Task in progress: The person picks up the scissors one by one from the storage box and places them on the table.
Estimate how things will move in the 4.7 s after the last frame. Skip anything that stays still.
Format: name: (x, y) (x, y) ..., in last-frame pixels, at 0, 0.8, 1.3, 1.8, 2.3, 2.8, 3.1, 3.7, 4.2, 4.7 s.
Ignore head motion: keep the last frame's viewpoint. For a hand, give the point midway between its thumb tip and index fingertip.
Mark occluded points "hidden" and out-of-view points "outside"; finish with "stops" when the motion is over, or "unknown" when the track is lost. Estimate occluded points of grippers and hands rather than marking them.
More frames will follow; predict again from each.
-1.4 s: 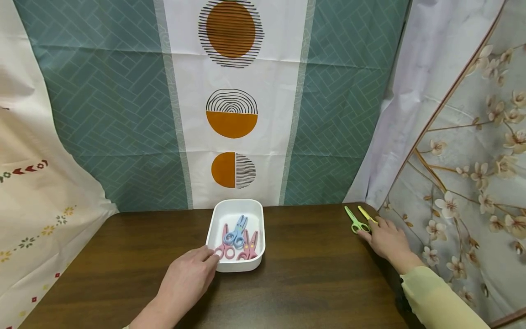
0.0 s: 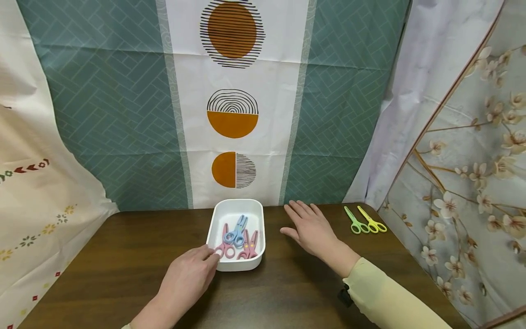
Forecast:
right hand: (282, 219) (243, 227) (231, 230) (229, 236) (229, 238) (230, 239) (230, 240) (231, 241) (233, 243) (234, 244)

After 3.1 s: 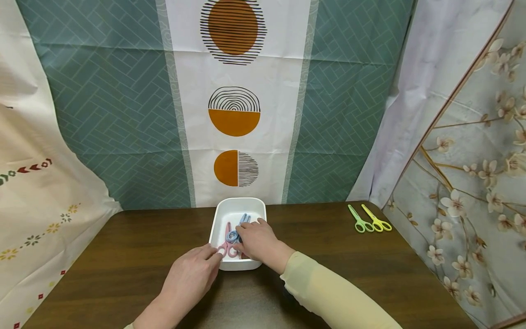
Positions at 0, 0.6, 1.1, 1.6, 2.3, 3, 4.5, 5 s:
blue scissors: (238, 232) (237, 232) (238, 231) (237, 232) (236, 232) (232, 233) (273, 218) (287, 228)
right hand: (233, 239) (233, 240) (235, 243) (236, 243) (236, 241) (236, 241) (276, 218) (291, 230)

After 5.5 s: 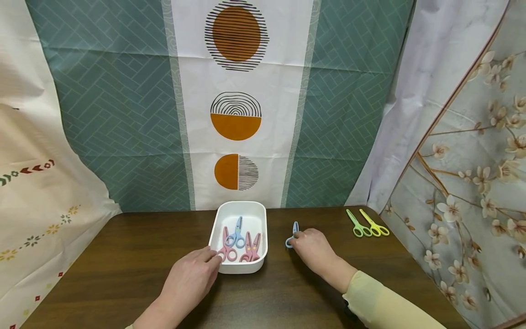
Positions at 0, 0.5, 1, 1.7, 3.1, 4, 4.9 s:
blue scissors: (293, 235) (294, 237) (295, 236) (296, 235) (329, 221) (339, 220) (342, 222)
right hand: (295, 245) (294, 250) (291, 251) (283, 258) (317, 242) (329, 240) (333, 239)

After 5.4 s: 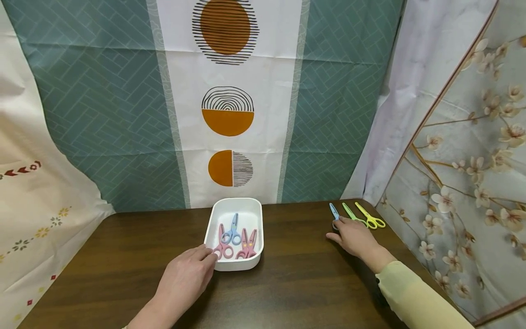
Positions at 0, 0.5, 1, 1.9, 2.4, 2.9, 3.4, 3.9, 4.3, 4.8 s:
pink scissors: (250, 246) (250, 246) (250, 246) (250, 246) (250, 246) (250, 246) (250, 246) (243, 253) stops
right hand: (329, 231) (309, 228) (285, 231) (257, 234) (243, 241) (240, 247) (243, 254) stops

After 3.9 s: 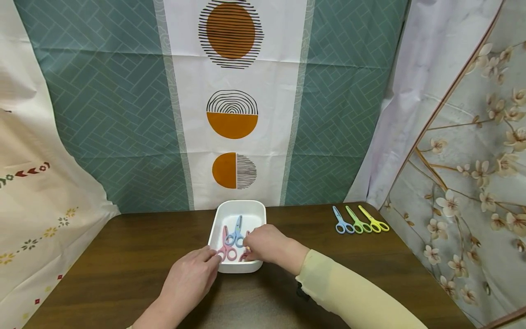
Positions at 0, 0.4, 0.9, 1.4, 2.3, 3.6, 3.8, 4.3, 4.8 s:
pink scissors: (247, 254) (247, 254) (246, 254) (245, 254) (245, 243) (243, 240) (243, 240) (243, 237) (247, 230)
right hand: (245, 256) (245, 256) (245, 256) (245, 256) (243, 254) (240, 246) (239, 245) (244, 242) (250, 232)

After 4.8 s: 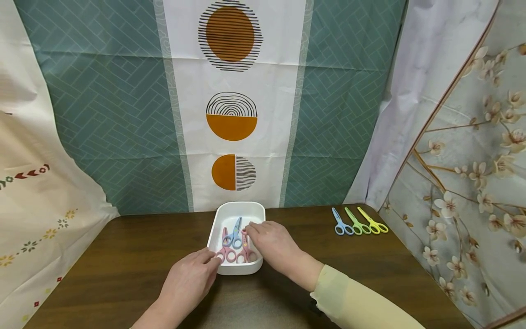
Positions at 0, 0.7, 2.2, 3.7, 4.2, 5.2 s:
pink scissors: (246, 231) (264, 222) (292, 239) (293, 248) (294, 248) (298, 242)
right hand: (249, 233) (264, 225) (289, 245) (289, 269) (287, 272) (290, 267)

